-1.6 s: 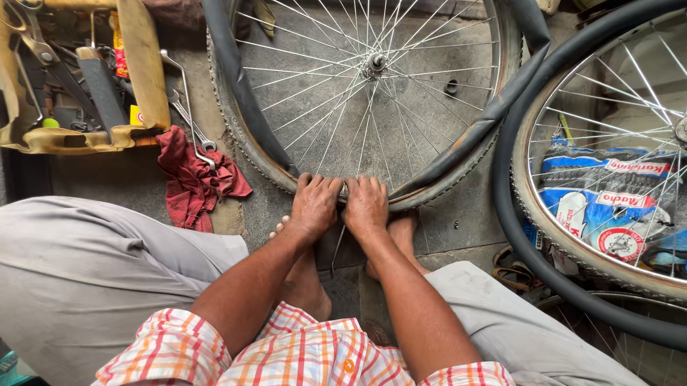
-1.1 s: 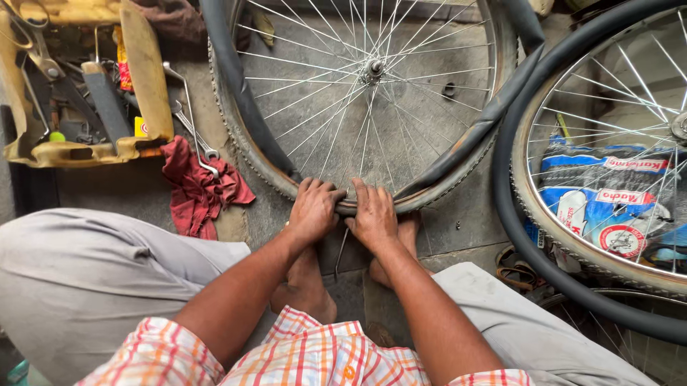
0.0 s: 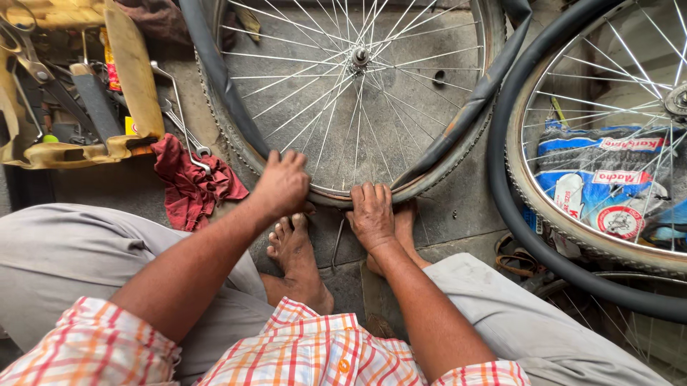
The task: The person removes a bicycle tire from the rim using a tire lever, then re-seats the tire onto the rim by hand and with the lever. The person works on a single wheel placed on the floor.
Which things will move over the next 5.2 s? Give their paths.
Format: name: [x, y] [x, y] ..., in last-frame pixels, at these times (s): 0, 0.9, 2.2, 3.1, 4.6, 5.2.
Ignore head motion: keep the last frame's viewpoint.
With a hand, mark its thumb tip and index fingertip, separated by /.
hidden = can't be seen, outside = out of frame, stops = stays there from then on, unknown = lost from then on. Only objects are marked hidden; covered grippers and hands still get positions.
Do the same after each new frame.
deflated black inner tube: [229, 99] [226, 97] [214, 90] [214, 83] [228, 101] [227, 106]
left hand: [309, 217]/[295, 186] [321, 203]/[325, 180] [323, 197]/[327, 177] [324, 200]/[332, 178] [327, 202]/[331, 172] [328, 200]/[328, 171]
right hand: [349, 213]/[354, 193] [343, 215]/[345, 192] [331, 183]/[338, 179] [495, 135]/[493, 146] [348, 169]/[351, 165] [338, 181]/[340, 177]

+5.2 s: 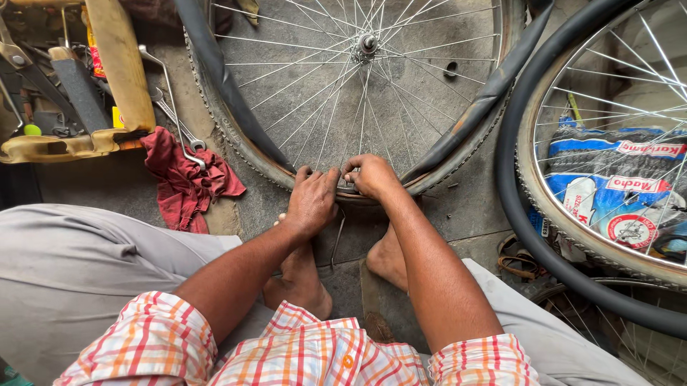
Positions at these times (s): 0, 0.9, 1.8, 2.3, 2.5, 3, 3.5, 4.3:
deflated black inner tube: [231, 96] [229, 95] [225, 93] [228, 91] [220, 86] [215, 80] [211, 76] [216, 86]
left hand: [333, 199]/[335, 170] [332, 199]/[334, 173] [332, 196]/[335, 172] [333, 198]/[336, 171] [333, 196]/[336, 174] [330, 208]/[332, 171] [329, 207]/[332, 173] [337, 214]/[340, 174]
right hand: [344, 178]/[346, 175] [344, 174]/[351, 176] [352, 189]/[349, 161] [368, 179]/[361, 166] [355, 189]/[354, 176] [349, 190]/[350, 186] [348, 188]/[349, 186] [352, 193]/[352, 186]

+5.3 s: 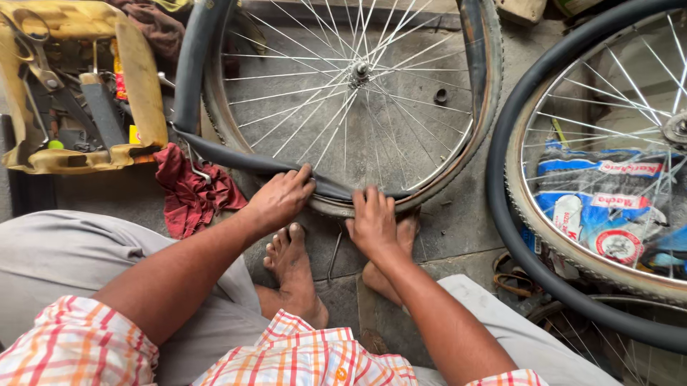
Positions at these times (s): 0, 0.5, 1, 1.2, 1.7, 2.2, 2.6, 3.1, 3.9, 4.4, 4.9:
deflated black inner tube: [195, 139] [193, 136] [195, 139] [195, 139] [181, 126] [174, 21] [184, 124] [193, 110] [212, 108] stops
flat metal tire lever: [334, 255] [334, 255] [334, 255] [334, 255] [333, 235] [467, 190] [463, 220] stops
left hand: [300, 199]/[307, 187] [299, 202]/[303, 202] [309, 212]/[309, 204] [307, 209]/[306, 201] [309, 204]/[310, 189] [198, 88]/[193, 57] [162, 33]/[165, 3] [155, 47]/outside [282, 184]/[299, 163] [272, 194]/[280, 184] [271, 196]/[285, 182]
right hand: [349, 221]/[357, 193] [353, 222]/[349, 210] [352, 223]/[350, 207] [371, 214]/[366, 205] [317, 271]/[311, 259] [459, 198]/[466, 192] [357, 203]/[360, 192] [384, 211]/[380, 202] [357, 197]/[363, 191] [347, 222]/[353, 200] [355, 222]/[354, 209]

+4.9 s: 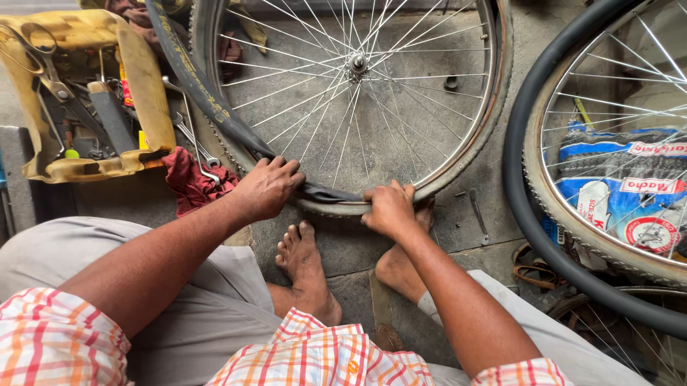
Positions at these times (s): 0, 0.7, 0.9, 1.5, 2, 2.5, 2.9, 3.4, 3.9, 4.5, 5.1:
spoked bicycle wheel with worn tire: [357, 63] [358, 61] [356, 65] [354, 67] [352, 64] [356, 59] [361, 62] [352, 72] [354, 74] [343, 67] [345, 70]
deflated black inner tube: [218, 114] [216, 108] [215, 111] [211, 117] [211, 113] [199, 99] [204, 95] [179, 82] [162, 101] [192, 126] [192, 111]
left hand: [282, 194]/[295, 180] [282, 188]/[292, 176] [283, 192]/[289, 183] [261, 186]/[282, 158] [260, 184]/[274, 160] [253, 188]/[253, 180] [306, 211]/[305, 196] [331, 220]/[330, 209] [248, 111]/[256, 95] [158, 68]/[151, 51] [282, 203]/[294, 172]
right hand: [367, 219]/[366, 205] [364, 220]/[361, 201] [363, 222]/[359, 205] [319, 226]/[321, 206] [314, 208]/[319, 190] [316, 215]/[316, 203] [322, 210]/[324, 201] [357, 217]/[355, 203] [420, 184]/[423, 177] [356, 207]/[357, 193] [337, 230]/[347, 196]

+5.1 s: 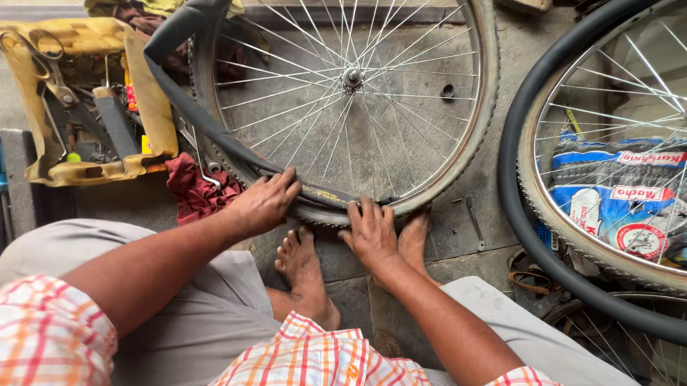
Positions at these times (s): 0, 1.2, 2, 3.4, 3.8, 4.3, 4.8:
spoked bicycle wheel with worn tire: [352, 79] [349, 80] [362, 81] [363, 72] [366, 76] stops
deflated black inner tube: [199, 118] [199, 129] [243, 160] [234, 120] [228, 118] [222, 130] [304, 202]
left hand: [287, 209]/[300, 178] [325, 216]/[329, 197] [210, 119]/[196, 108] [296, 204]/[301, 200] [335, 220]/[330, 217] [345, 231]/[337, 211] [277, 198]/[292, 176]
right hand: [341, 236]/[351, 202] [358, 227]/[359, 213] [367, 209]/[366, 199] [356, 222]/[357, 209] [361, 222]/[358, 216] [395, 226]/[400, 207] [343, 225]/[345, 201]

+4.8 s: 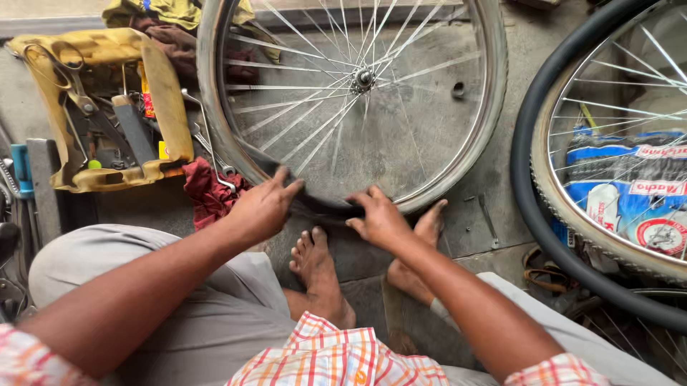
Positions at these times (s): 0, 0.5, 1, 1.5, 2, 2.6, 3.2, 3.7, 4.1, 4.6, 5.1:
deflated black inner tube: [311, 202] [352, 196] [356, 195] [354, 201] [285, 188] [342, 205] hidden hidden hidden hidden hidden
left hand: [285, 198]/[299, 176] [315, 203]/[324, 177] [328, 206]/[343, 188] [328, 218]/[336, 202] [330, 216]/[328, 215] [318, 218]/[327, 195] [325, 215]/[328, 211] [330, 215]/[329, 216] [325, 214]/[324, 215] [346, 226]/[342, 213] [359, 222]/[358, 209]
right hand: [350, 223]/[352, 199] [375, 203]/[381, 196] [372, 199]/[374, 197] [371, 226]/[373, 204] [370, 220]/[364, 210] [359, 203]/[360, 194] [346, 228]/[341, 202] [351, 222]/[348, 217] [378, 224]/[371, 205] [371, 224]/[368, 209] [362, 226]/[364, 213]

